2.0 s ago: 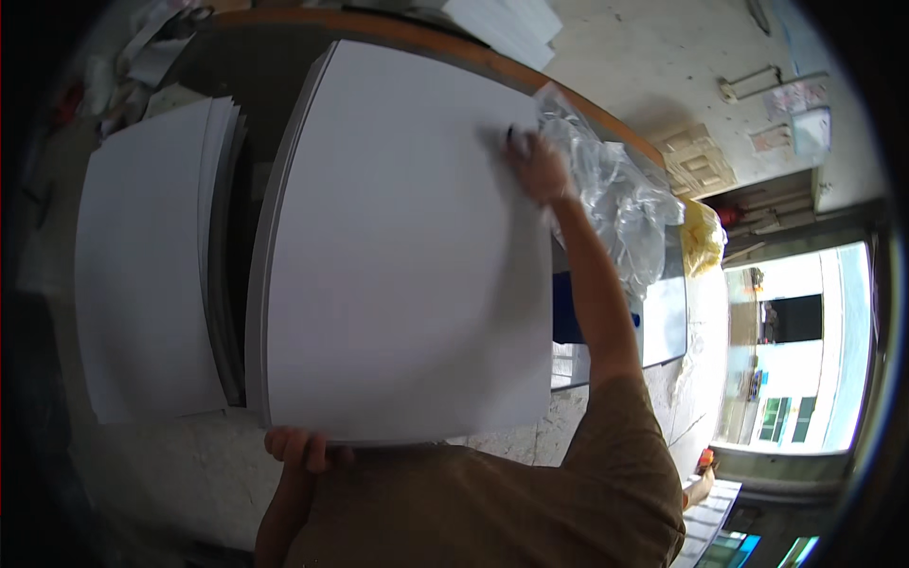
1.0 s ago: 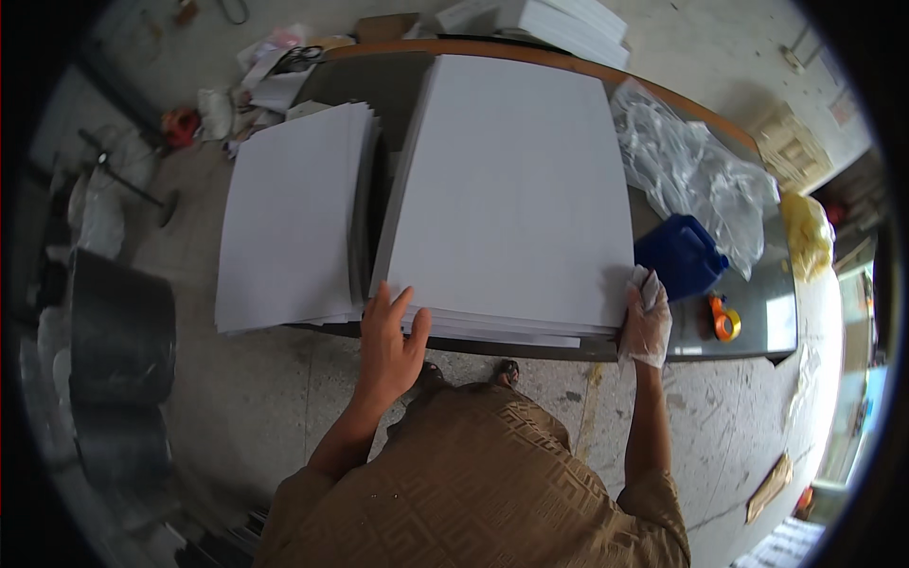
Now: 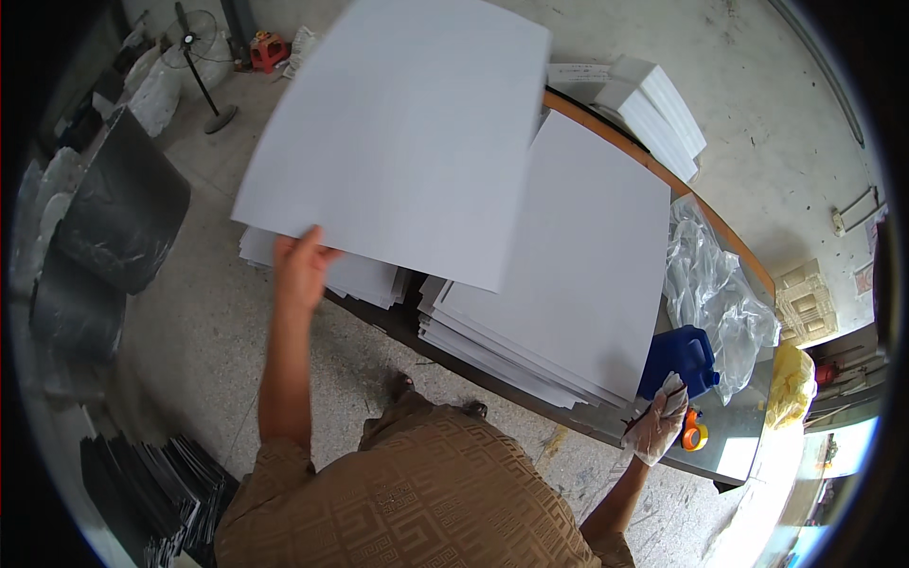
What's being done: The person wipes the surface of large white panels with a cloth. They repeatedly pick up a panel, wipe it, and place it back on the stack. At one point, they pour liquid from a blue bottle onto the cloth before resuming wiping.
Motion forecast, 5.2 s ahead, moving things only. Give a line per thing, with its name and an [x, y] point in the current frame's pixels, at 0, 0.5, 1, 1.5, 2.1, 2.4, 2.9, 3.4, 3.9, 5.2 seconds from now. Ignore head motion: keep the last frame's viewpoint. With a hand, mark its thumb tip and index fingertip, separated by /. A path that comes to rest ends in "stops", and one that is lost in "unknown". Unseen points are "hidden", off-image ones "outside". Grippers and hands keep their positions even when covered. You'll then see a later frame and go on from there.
wiping cloth: [670, 392] [662, 373] [593, 287] [490, 285] [529, 216] [564, 128] [550, 212] [561, 280] [604, 154] [632, 290]
large white panel: [405, 135] [353, 169] [359, 187] stops
left hand: [317, 228]/[320, 211] [284, 253]/[288, 246] [305, 264]/[298, 256] [466, 341]/[470, 329] [489, 357]/[478, 347] [481, 365]/[471, 359] [475, 359]/[465, 352] [474, 366]/[464, 356] [467, 364]/[454, 355] [462, 355]/[448, 340]
right hand: [657, 394]/[677, 381] [652, 380]/[675, 360] [620, 264]/[602, 258] [485, 306]/[491, 267] [524, 229]/[532, 200] [554, 135]/[564, 123] [544, 225]/[552, 206] [547, 285]/[557, 262] [596, 161]/[609, 153] [621, 296]/[634, 276]

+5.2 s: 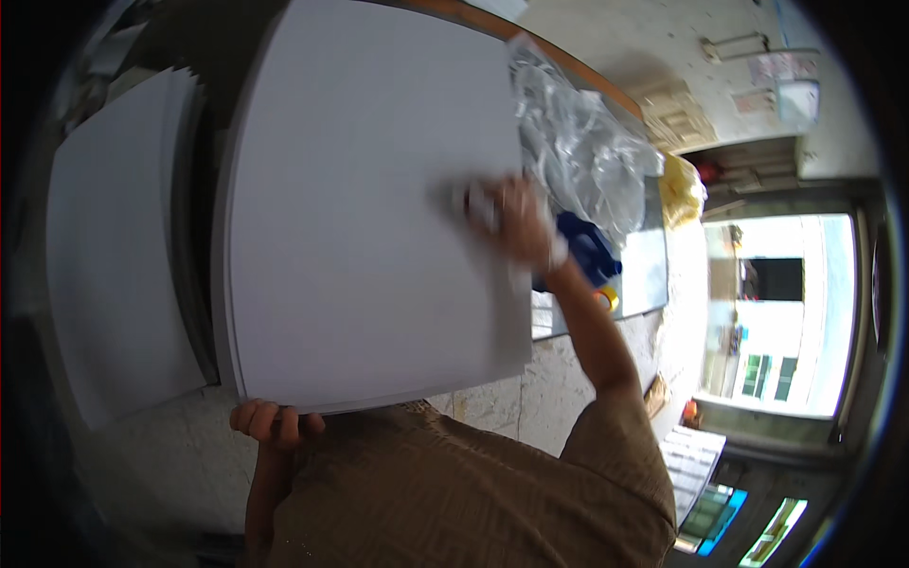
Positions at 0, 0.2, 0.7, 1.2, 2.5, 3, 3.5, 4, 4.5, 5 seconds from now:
wiping cloth: [480, 206] [494, 358] [484, 47] [464, 123] [524, 314] [498, 328] [470, 330] [552, 336] [382, 270] [372, 247]
large white panel: [376, 206] [376, 206] [376, 206] [376, 206] [372, 180] [438, 149] [433, 130] [325, 128] [59, 256] [107, 262]
left hand: [314, 421]/[289, 413] [315, 417]/[288, 407] [312, 432]/[288, 426] [312, 409]/[290, 406] [356, 375]/[351, 346] [353, 311]/[342, 292] [376, 234]/[358, 227] [204, 318]/[167, 273] [112, 406]/[93, 399] [129, 378]/[119, 371]
right hand: [468, 220]/[477, 186] [483, 373]/[491, 335] [480, 59]/[485, 44] [456, 141]/[465, 118] [520, 325]/[521, 300] [478, 343]/[496, 311] [463, 350]/[480, 317] [589, 312]/[547, 299] [386, 235]/[393, 190] [381, 274]/[377, 220]

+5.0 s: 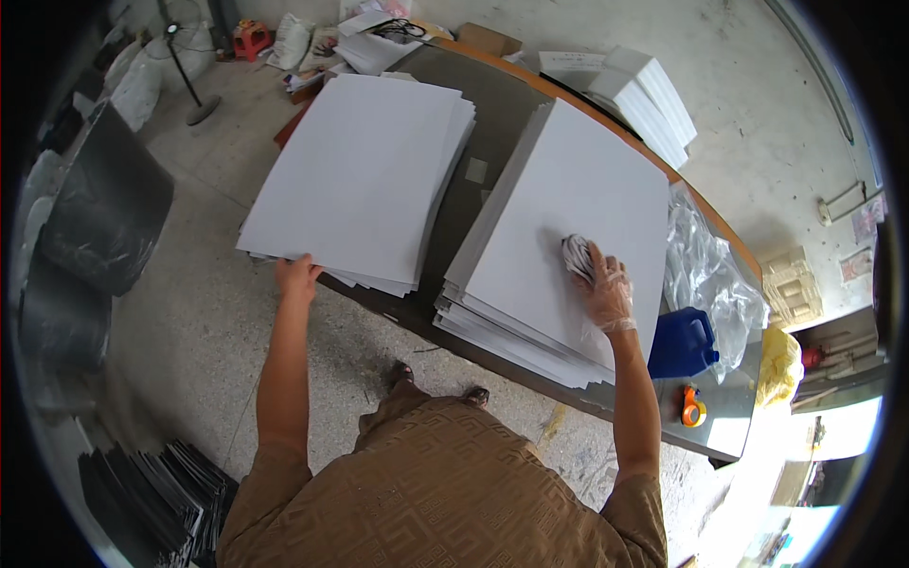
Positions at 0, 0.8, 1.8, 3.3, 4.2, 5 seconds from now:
wiping cloth: [578, 258] [503, 280] [570, 109] [597, 358] [641, 192] [629, 297]
left hand: [308, 254]/[297, 247] [492, 327]/[494, 317] [480, 344]/[484, 340] [478, 332]/[478, 322] [457, 337]/[461, 324] [473, 330]/[471, 320]
right hand: [574, 280]/[588, 242] [495, 304]/[503, 263] [563, 113]/[569, 101] [583, 370]/[592, 334] [638, 202]/[647, 188] [619, 320]/[635, 283]

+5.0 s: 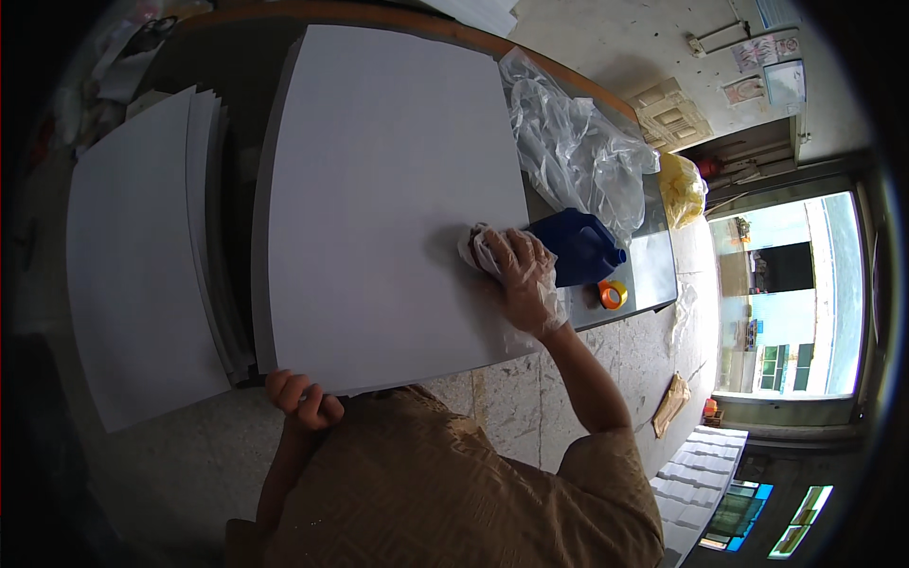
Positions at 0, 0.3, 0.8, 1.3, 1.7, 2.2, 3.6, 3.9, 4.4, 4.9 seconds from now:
wiping cloth: [489, 250] [483, 295] [442, 45] [517, 365] [565, 313] [550, 297] [562, 303] [540, 297] [307, 325] [315, 230]
large white panel: [393, 210] [393, 210] [393, 210] [393, 210] [393, 210] [393, 210] [106, 258] [142, 263] stops
left hand: [327, 397]/[317, 392] [335, 410]/[320, 399] [327, 409]/[317, 409] [327, 389]/[317, 383] [314, 395]/[293, 370] [326, 383]/[292, 364] [121, 407]/[113, 391] [140, 386]/[142, 383] [351, 378]/[340, 369] [370, 384]/[356, 373]
right hand: [486, 281]/[490, 232] [479, 304]/[473, 267] [440, 63]/[446, 44] [512, 366]/[517, 344] [598, 298]/[568, 280] [585, 283]/[551, 266] [593, 278]/[561, 270] [572, 265]/[533, 246] [321, 344]/[301, 302] [320, 247]/[302, 208]

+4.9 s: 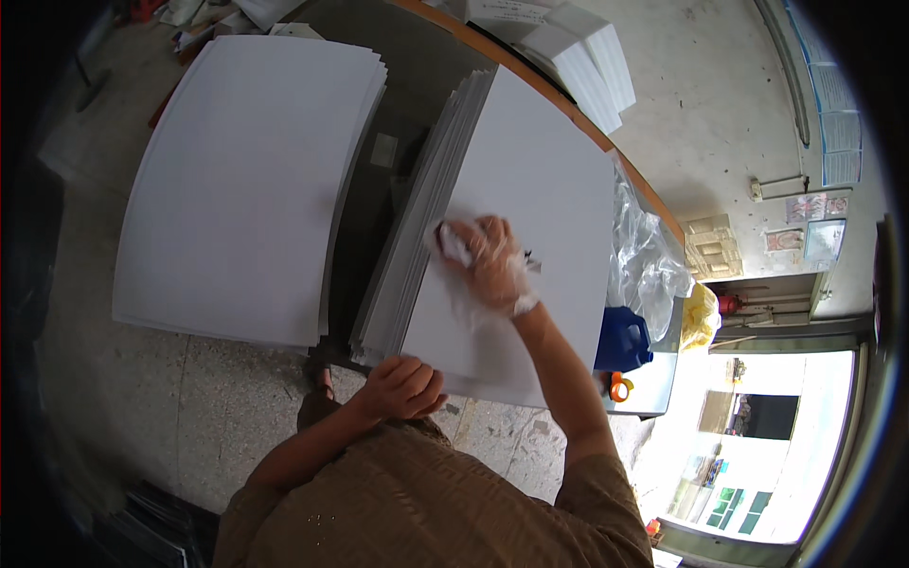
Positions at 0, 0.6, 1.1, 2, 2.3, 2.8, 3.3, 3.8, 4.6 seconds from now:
wiping cloth: [456, 243] [507, 70] [478, 366] [516, 304] [518, 347] [569, 116] [547, 383] [594, 162] [544, 410]
left hand: [443, 391]/[439, 377] [439, 400]/[432, 390] [434, 394]/[430, 384] [431, 395]/[424, 371] [430, 397]/[423, 370] [424, 413]/[409, 390] [423, 396]/[419, 365] [416, 411]/[404, 390] [426, 381]/[424, 356]
right hand: [450, 258]/[456, 219] [500, 68]/[509, 58] [479, 369]/[474, 349] [506, 314]/[506, 284] [511, 355]/[516, 326] [559, 123]/[570, 112] [539, 392]/[549, 367] [586, 173]/[589, 155] [532, 415]/[552, 393]

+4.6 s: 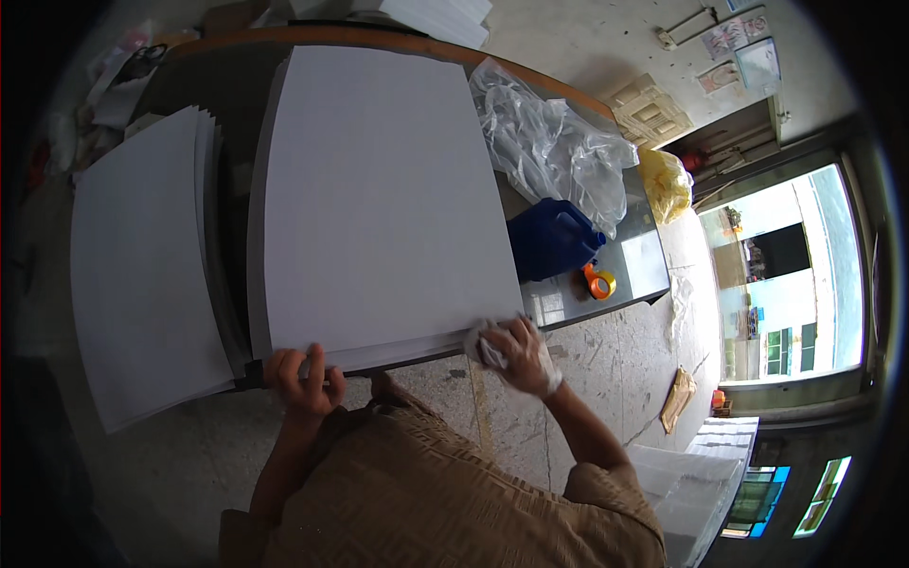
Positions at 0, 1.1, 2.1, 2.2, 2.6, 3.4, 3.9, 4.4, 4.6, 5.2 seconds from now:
wiping cloth: [490, 345] [512, 278] [457, 257] [415, 262] [296, 299] [308, 65] [313, 126] [356, 245] [365, 65] [431, 317]
large white panel: [384, 202] [363, 182] [133, 276] [135, 278] [145, 276] stops
left hand: [333, 369]/[316, 346] [317, 311]/[312, 296] [131, 397]/[136, 391] [136, 399]/[143, 401] [314, 383]/[300, 373] [349, 376]/[344, 374] [348, 378]/[337, 375] [347, 380]/[336, 380] [339, 381]/[339, 388] [345, 382]/[322, 369]
right hand: [483, 355]/[487, 324] [503, 284]/[512, 261] [448, 278]/[454, 237] [413, 287]/[413, 242] [311, 325]/[289, 282] [298, 79]/[307, 58] [314, 145]/[310, 120] [362, 253]/[337, 225] [360, 81]/[359, 62] [431, 320]/[410, 294]

